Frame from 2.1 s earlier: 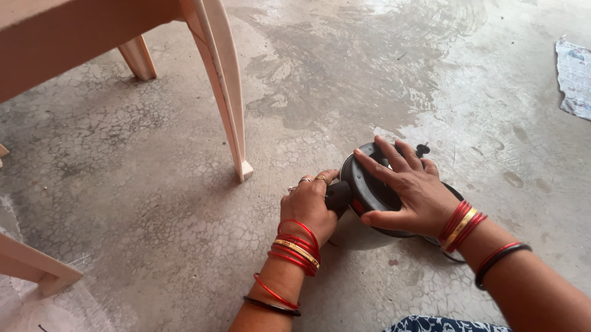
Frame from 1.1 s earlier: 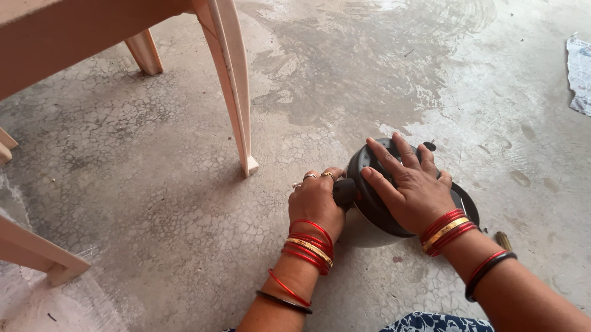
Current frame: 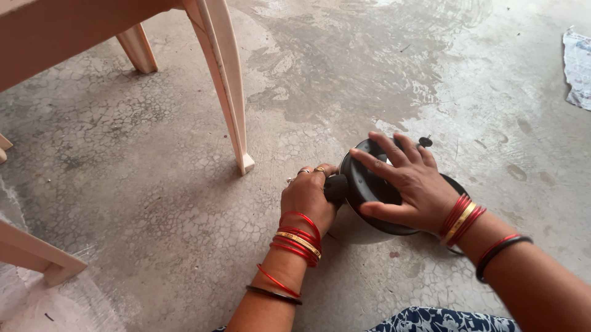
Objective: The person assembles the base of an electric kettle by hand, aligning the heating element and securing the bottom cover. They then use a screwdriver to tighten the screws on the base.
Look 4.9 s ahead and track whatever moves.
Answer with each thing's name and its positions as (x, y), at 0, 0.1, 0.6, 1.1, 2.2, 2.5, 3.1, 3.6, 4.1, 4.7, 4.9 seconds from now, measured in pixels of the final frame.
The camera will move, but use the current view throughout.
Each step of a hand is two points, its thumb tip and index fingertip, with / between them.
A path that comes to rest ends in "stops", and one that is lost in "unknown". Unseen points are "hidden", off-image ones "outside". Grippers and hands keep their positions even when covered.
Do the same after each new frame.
black round kettle bottom cover: (380, 186) (380, 188) (380, 185) (372, 189) (374, 190) (375, 188) (386, 165) (388, 159) (385, 164) (384, 172) (383, 166)
steel kettle body with black handle: (364, 219) (364, 221) (364, 222) (359, 229) (360, 226) (359, 229) (374, 215) (378, 212) (377, 215) (373, 223) (374, 223)
left hand: (337, 197)/(335, 171) (339, 196)/(336, 172) (339, 196)/(335, 171) (357, 178)/(328, 168) (343, 177)/(327, 172) (344, 172)/(324, 168) (339, 169)/(333, 143) (347, 183)/(351, 158) (368, 192)/(369, 182) (373, 196)/(372, 194) (377, 194)/(378, 191)
right hand: (364, 213)/(354, 155) (368, 222)/(349, 161) (359, 213)/(369, 147) (351, 223)/(362, 150) (379, 181)/(405, 141) (370, 251)/(373, 163) (396, 204)/(383, 151) (406, 193)/(386, 151) (402, 201)/(385, 170) (387, 227)/(387, 163) (388, 217)/(386, 163)

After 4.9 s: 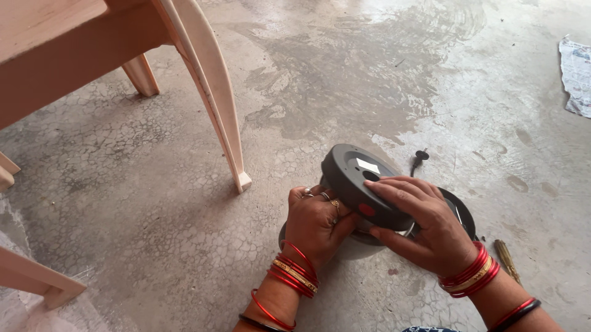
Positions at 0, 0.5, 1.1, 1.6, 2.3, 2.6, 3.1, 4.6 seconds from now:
black round kettle bottom cover: (368, 185) (367, 182) (375, 180) (362, 178) (380, 153) (387, 147) (388, 144) (354, 179)
steel kettle body with black handle: (360, 243) (364, 238) (368, 231) (366, 234) (371, 215) (372, 216) (372, 212) (373, 230)
left hand: (362, 214)/(364, 210) (366, 212)/(365, 216) (373, 205)/(373, 202) (367, 205)/(370, 202) (375, 208)/(375, 200) (376, 214)/(372, 206) (375, 212)/(372, 204) (363, 216)/(360, 202)
right hand: (374, 236)/(370, 182) (382, 232)/(372, 181) (394, 217)/(383, 173) (384, 223)/(372, 174) (404, 175)/(403, 140) (410, 152)/(408, 120) (406, 151)/(399, 125) (379, 195)/(383, 174)

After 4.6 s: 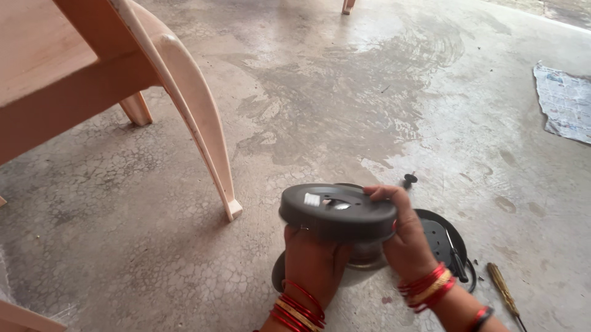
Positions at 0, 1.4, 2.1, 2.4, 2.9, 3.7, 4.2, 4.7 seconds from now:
black round kettle bottom cover: (338, 210) (323, 218) (239, 235) (239, 235) (260, 241) (254, 219) (273, 190) (282, 167)
steel kettle body with black handle: (362, 258) (376, 266) (339, 247) stops
left hand: (352, 243)/(349, 228) (361, 252)/(359, 240) (365, 267)/(374, 236) (290, 218)/(279, 194) (245, 246)/(221, 232) (225, 202)/(209, 159) (243, 197)/(226, 156) (251, 197)/(261, 146)
right hand: (368, 221)/(370, 200) (374, 224)/(360, 215) (377, 221)/(363, 221) (343, 217)/(335, 216) (351, 217)/(340, 208) (332, 215)/(327, 211) (325, 222)/(316, 217) (318, 224)/(309, 220)

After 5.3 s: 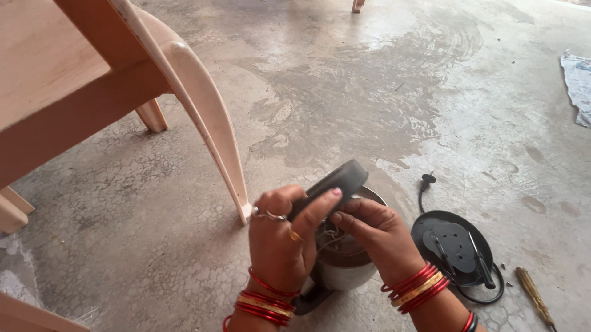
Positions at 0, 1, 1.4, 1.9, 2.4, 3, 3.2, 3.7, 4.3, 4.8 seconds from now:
black round kettle bottom cover: (329, 189) (332, 204) (334, 202) (337, 202) (339, 201) (335, 203) (335, 204) (330, 209) (330, 209) (343, 211)
left hand: (314, 213)/(334, 190) (337, 232)/(350, 213) (346, 233)/(355, 217) (340, 234)/(359, 216) (341, 231)/(361, 214) (347, 237)/(362, 217) (347, 236)/(364, 217) (355, 242)/(367, 222) (357, 238)/(370, 226) (340, 230)/(301, 190)
right hand: (341, 217)/(331, 211) (351, 220)/(339, 211) (357, 221)/(346, 210) (361, 219)/(350, 208) (362, 217)/(352, 207) (365, 217)/(353, 207) (365, 217)/(356, 202) (388, 200)/(364, 204) (375, 203)/(366, 210) (394, 208)/(377, 208)

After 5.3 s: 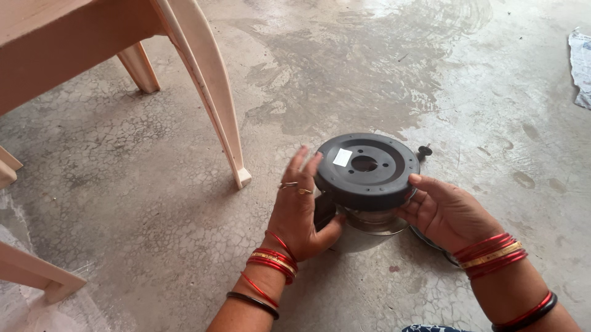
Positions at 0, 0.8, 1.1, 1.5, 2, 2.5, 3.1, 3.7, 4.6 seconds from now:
black round kettle bottom cover: (366, 169) (366, 170) (365, 171) (366, 173) (367, 176) (367, 177) (365, 184) (365, 185) (358, 191)
steel kettle body with black handle: (364, 222) (357, 224) (354, 224) (355, 226) (358, 228) (358, 231) (359, 238) (355, 240) (347, 245)
left hand: (335, 215)/(318, 153) (324, 213)/(325, 156) (318, 207)/(325, 163) (321, 210)/(329, 164) (350, 206)/(328, 171) (347, 211)/(329, 176) (360, 229)/(326, 175) (333, 198)/(319, 146) (326, 186)/(321, 149)
right hand: (415, 176)/(397, 177) (411, 182)/(399, 183) (410, 185)/(396, 186) (415, 184)/(395, 187) (413, 189)/(394, 195) (408, 195)/(411, 196) (406, 177)/(409, 171) (402, 178)/(403, 160) (381, 166)/(379, 147)

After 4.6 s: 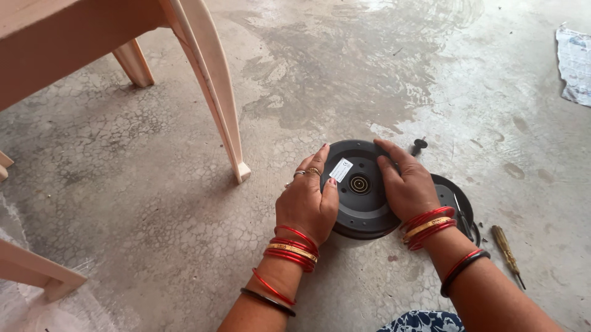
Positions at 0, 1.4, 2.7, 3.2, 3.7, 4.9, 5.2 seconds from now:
black round kettle bottom cover: (360, 186) (365, 185) (371, 184) (377, 183) (375, 180) (369, 185) (369, 186)
steel kettle body with black handle: (351, 239) (355, 241) (363, 227) (370, 224) (366, 221) (359, 233) (359, 234)
small dark screw: (481, 225) (481, 225) hidden hidden hidden (371, 160) (369, 162)
left hand: (329, 181)/(324, 144) (381, 242)/(331, 136) (395, 241)/(348, 144) (400, 236)/(358, 142) (402, 234)/(361, 146) (404, 237)/(344, 147) (406, 239)/(345, 147)
right hand: (382, 161)/(379, 143) (390, 162)/(389, 142) (463, 195)/(465, 191) (479, 225)/(473, 218) (479, 225)/(468, 223) (376, 163)/(382, 141) (373, 167)/(377, 151)

